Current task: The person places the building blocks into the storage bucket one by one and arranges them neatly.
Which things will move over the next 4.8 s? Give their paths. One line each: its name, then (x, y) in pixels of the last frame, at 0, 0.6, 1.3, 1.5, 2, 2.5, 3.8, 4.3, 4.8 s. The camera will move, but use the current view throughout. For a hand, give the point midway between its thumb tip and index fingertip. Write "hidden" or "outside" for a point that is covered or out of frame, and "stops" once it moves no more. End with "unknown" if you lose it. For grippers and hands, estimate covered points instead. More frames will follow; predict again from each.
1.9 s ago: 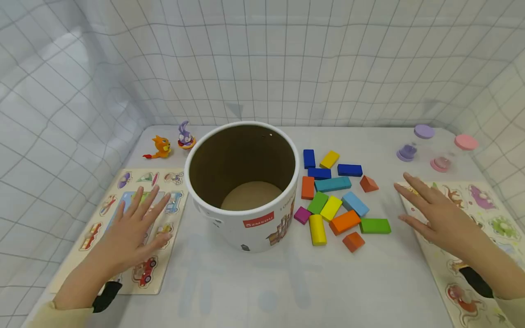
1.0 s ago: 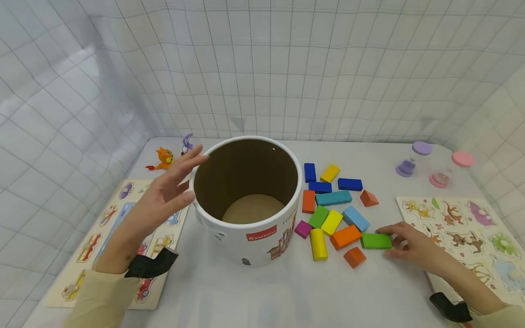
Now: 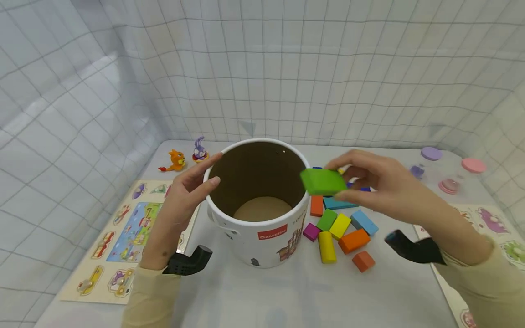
green rectangular block: (323, 181) (243, 200) hidden hidden hidden hidden hidden hidden hidden
red-orange triangular block: (363, 261) (363, 261) (363, 261) (363, 261) (355, 264) (287, 168) (269, 212) (269, 212) hidden
light blue rectangular block: (364, 223) (364, 223) (364, 223) (364, 223) (364, 223) (364, 223) (364, 223) (363, 218) (365, 210)
right hand: (322, 191) (245, 196) (350, 212) (355, 254) (348, 259) (290, 169) (357, 209) (359, 224) (366, 212)

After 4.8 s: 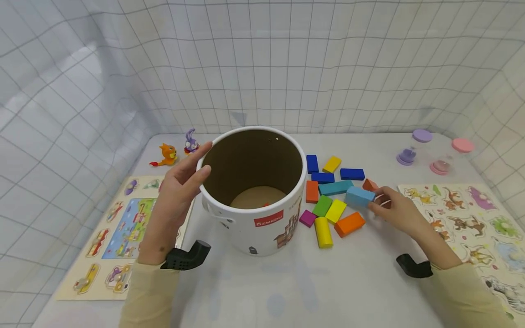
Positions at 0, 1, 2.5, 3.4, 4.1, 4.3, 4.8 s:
light blue rectangular block: (360, 198) (240, 184) (266, 195) stops
orange rectangular block: (349, 224) (349, 224) (351, 224) (244, 155) (267, 204) stops
right hand: (361, 200) (242, 177) (347, 225) (247, 158) (329, 169) (333, 200) (327, 209)

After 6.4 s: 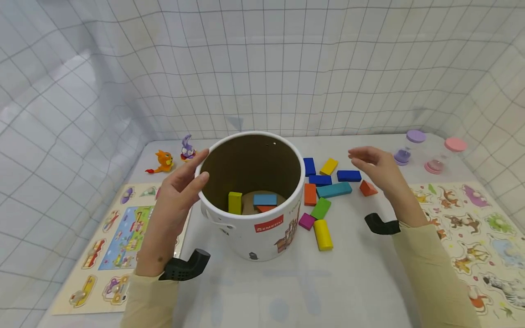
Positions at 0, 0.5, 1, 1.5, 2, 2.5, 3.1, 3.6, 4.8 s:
red-orange triangular block: (367, 189) (366, 186) (359, 167) (260, 155) (260, 183) (260, 205) stops
long teal block: (334, 190) (334, 190) (334, 190) (334, 190) (334, 190) (334, 190) (334, 194) (351, 186) hidden
right hand: (341, 155) (355, 186) (347, 166) (252, 156) (224, 178) (320, 179) (334, 196) (345, 183) (296, 141)

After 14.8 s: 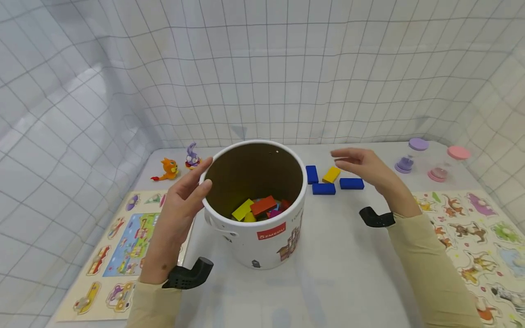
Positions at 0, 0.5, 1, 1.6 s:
dark blue rectangular block: (352, 183) (350, 183) (350, 176) (282, 155)
right hand: (325, 159) (339, 183) (338, 176) (275, 158)

